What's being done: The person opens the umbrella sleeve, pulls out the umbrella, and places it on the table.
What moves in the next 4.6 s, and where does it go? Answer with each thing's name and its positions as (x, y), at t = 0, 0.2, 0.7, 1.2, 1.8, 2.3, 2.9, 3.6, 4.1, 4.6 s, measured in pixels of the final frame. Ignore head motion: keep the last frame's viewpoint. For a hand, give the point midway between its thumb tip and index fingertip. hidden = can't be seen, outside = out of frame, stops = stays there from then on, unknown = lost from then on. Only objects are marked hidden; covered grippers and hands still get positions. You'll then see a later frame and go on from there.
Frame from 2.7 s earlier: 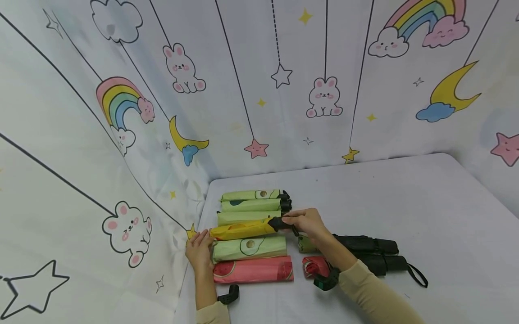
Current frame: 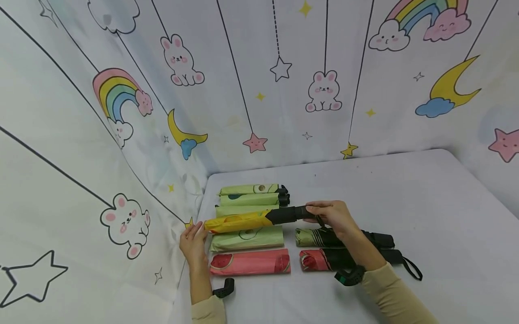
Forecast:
black and yellow folded umbrella: (277, 216) (278, 216) (281, 216) (287, 215) (294, 215) (301, 213) (310, 212) (321, 213) (333, 216) (338, 219)
right hand: (309, 207) (311, 207) (317, 206) (325, 206) (335, 205) (343, 206) (352, 206) (364, 208) (377, 211) (380, 215)

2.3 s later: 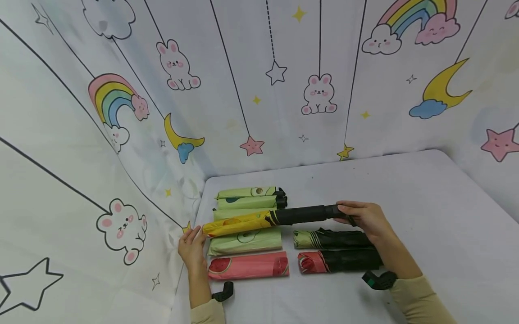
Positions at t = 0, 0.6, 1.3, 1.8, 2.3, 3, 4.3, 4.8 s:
black and yellow folded umbrella: (298, 215) (307, 214) (318, 215) (330, 217) (335, 220) stops
left hand: (198, 232) (198, 233) (197, 233) (199, 234) (204, 233) (203, 232) (198, 223) (202, 218)
right hand: (339, 207) (348, 208) (361, 208) (374, 212) (376, 216) (372, 219) (342, 202) (312, 205)

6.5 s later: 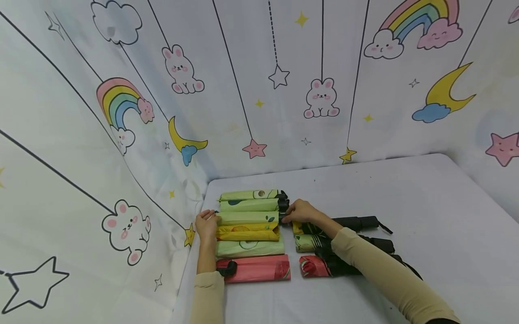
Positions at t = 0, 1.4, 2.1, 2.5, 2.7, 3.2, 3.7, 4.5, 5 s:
black and pink folded umbrella: (282, 217) (276, 207) (275, 206) (275, 206) (275, 206) (278, 207) (278, 206) stops
left hand: (214, 214) (210, 219) (208, 222) stops
right hand: (286, 219) (278, 203) (275, 203) (275, 201) (277, 201) (281, 201) (287, 199) (296, 197) (304, 196)

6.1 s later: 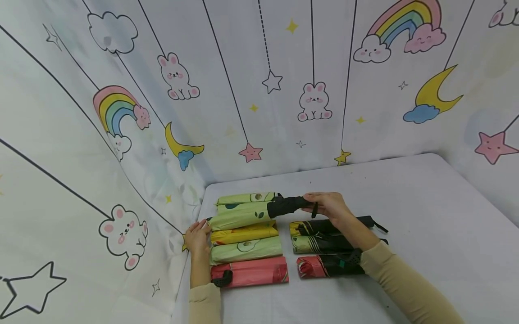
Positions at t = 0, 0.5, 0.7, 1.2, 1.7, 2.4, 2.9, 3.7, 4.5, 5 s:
black and pink folded umbrella: (281, 206) (283, 206) (284, 206) (286, 206) (289, 206) (296, 205) (303, 203) (316, 206) (322, 211) (324, 212)
right hand: (308, 196) (313, 195) (315, 194) (318, 194) (322, 194) (332, 193) (341, 193) (357, 195) (357, 200) (359, 204)

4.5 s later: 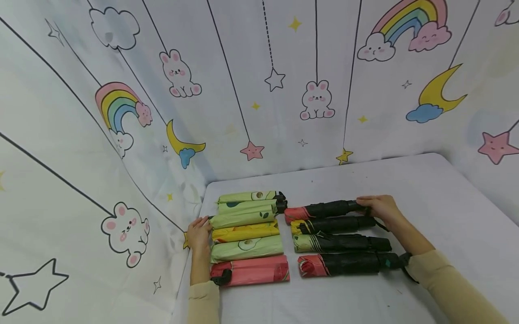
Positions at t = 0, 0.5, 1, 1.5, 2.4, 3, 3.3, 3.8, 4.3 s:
left hand: (206, 221) (208, 220) (208, 216) (207, 209) (212, 204) (215, 206) (215, 208) (215, 210) (214, 212)
right hand: (359, 199) (361, 203) (348, 195) (324, 195) (294, 196) (285, 202) (284, 205) (284, 210) (285, 210)

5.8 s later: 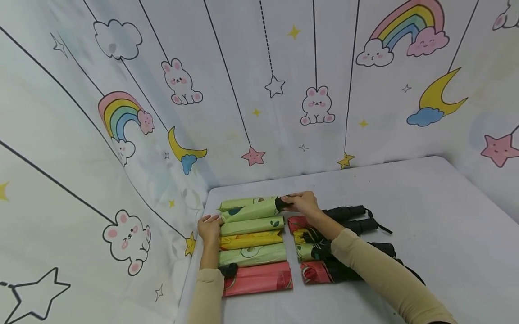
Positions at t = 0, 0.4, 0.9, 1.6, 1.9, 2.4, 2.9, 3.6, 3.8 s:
black folded umbrella: (281, 202) (283, 202) (284, 202) (285, 201) (286, 200) (287, 200) (288, 199) stops
right hand: (287, 196) (293, 194) (298, 193) (303, 192) (305, 192) (310, 191) (314, 190) (321, 189) (324, 188)

